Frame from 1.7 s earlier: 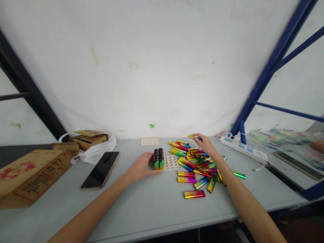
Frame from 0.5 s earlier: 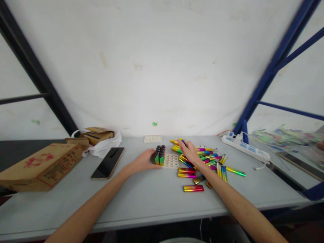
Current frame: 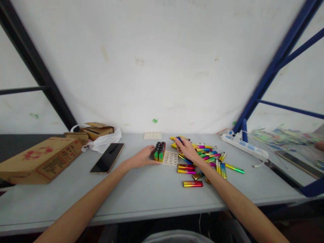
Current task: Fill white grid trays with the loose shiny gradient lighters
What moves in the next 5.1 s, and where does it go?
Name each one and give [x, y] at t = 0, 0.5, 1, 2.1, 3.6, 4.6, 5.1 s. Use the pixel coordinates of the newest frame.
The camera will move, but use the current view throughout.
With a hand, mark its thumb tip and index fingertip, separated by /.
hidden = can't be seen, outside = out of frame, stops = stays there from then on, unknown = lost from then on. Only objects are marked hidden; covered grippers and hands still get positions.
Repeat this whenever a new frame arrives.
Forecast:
blue-gold gradient lighter: [179, 140] [169, 145] [168, 148] [168, 147] hidden hidden hidden
red-gold gradient lighter: hidden [183, 139] [183, 139] [184, 135] [168, 150] stops
right hand: [175, 139]/[177, 146] [168, 147]/[172, 150] [168, 152]/[170, 152] [185, 131]/[184, 134] [169, 147]/[175, 154] [188, 141]/[187, 142] [188, 140]/[188, 139]

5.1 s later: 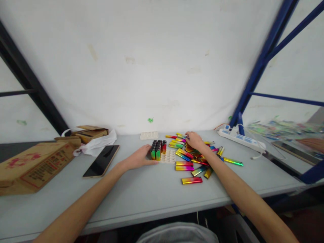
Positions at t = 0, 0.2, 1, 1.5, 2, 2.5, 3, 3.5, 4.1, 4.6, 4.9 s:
blue-gold gradient lighter: hidden hidden [181, 133] [183, 136] [181, 137] [178, 139] [168, 146] [163, 150] stops
right hand: [186, 138]/[185, 137] [186, 139]/[185, 139] [184, 133]/[184, 130] [182, 128]/[180, 130] [179, 132]/[182, 140] [176, 133]/[179, 143] [166, 143]/[170, 147] [161, 150]/[165, 152] [169, 139]/[174, 145] [184, 135]/[183, 135] [182, 127]/[182, 127]

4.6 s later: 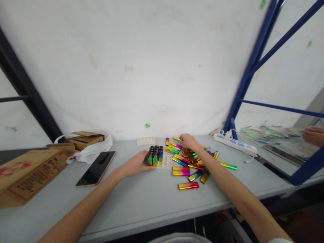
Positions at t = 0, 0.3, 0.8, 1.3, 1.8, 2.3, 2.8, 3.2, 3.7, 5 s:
silver-gold gradient lighter: [178, 139] [178, 137] [175, 139] [172, 146] [173, 144] [167, 149] [162, 159] stops
right hand: [180, 140]/[180, 140] [179, 132]/[179, 132] [171, 137]/[173, 143] [169, 147]/[174, 151] [170, 145]/[174, 150] [165, 149]/[166, 152] [161, 157]/[169, 161] [158, 159]/[165, 157] [166, 143]/[170, 150] unknown

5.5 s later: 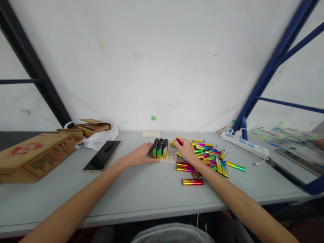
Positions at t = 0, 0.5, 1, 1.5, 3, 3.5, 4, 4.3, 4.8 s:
red-gold gradient lighter: [179, 141] [178, 140] [169, 150] [166, 153] [161, 155] stops
magenta-gold gradient lighter: hidden hidden [182, 140] [182, 140] [181, 138] [179, 138] [177, 139] [178, 143] [173, 142]
right hand: [174, 140]/[179, 147] [173, 139]/[177, 147] [166, 150]/[171, 153] [164, 154]/[167, 152] [182, 132]/[182, 132] [175, 137]/[174, 139] [172, 140]/[174, 146] [172, 143]/[178, 150] [170, 142]/[173, 148]

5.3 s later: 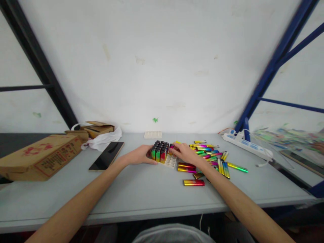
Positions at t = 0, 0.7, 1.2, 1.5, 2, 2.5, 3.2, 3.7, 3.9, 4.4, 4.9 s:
green-gold gradient lighter: [178, 146] [178, 146] [180, 146] [181, 141] [184, 137] [184, 140] [178, 145] [172, 152] stops
right hand: [170, 149]/[173, 152] [184, 146]/[183, 146] [183, 148]/[184, 146] [181, 139]/[182, 138] [179, 136]/[180, 141] [178, 139]/[183, 147] [175, 142]/[179, 149] [169, 152]/[175, 155] [167, 153]/[176, 156] [184, 145]/[185, 144] [183, 137]/[182, 135]

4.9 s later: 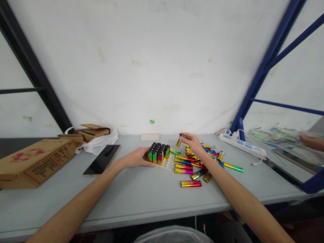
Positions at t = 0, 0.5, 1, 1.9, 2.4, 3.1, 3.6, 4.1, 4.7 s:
silver-gold gradient lighter: [179, 140] [178, 140] [179, 143] [169, 155] stops
green-gold gradient lighter: [175, 152] [175, 152] [175, 152] hidden hidden [176, 148] [180, 139] [181, 140] [179, 142]
right hand: [179, 138]/[179, 136] [175, 139]/[177, 146] [175, 143]/[181, 149] [167, 152]/[173, 157] [163, 156]/[172, 159] [176, 148]/[177, 148] [179, 136]/[178, 139] [176, 139]/[181, 148] [173, 141]/[177, 148]

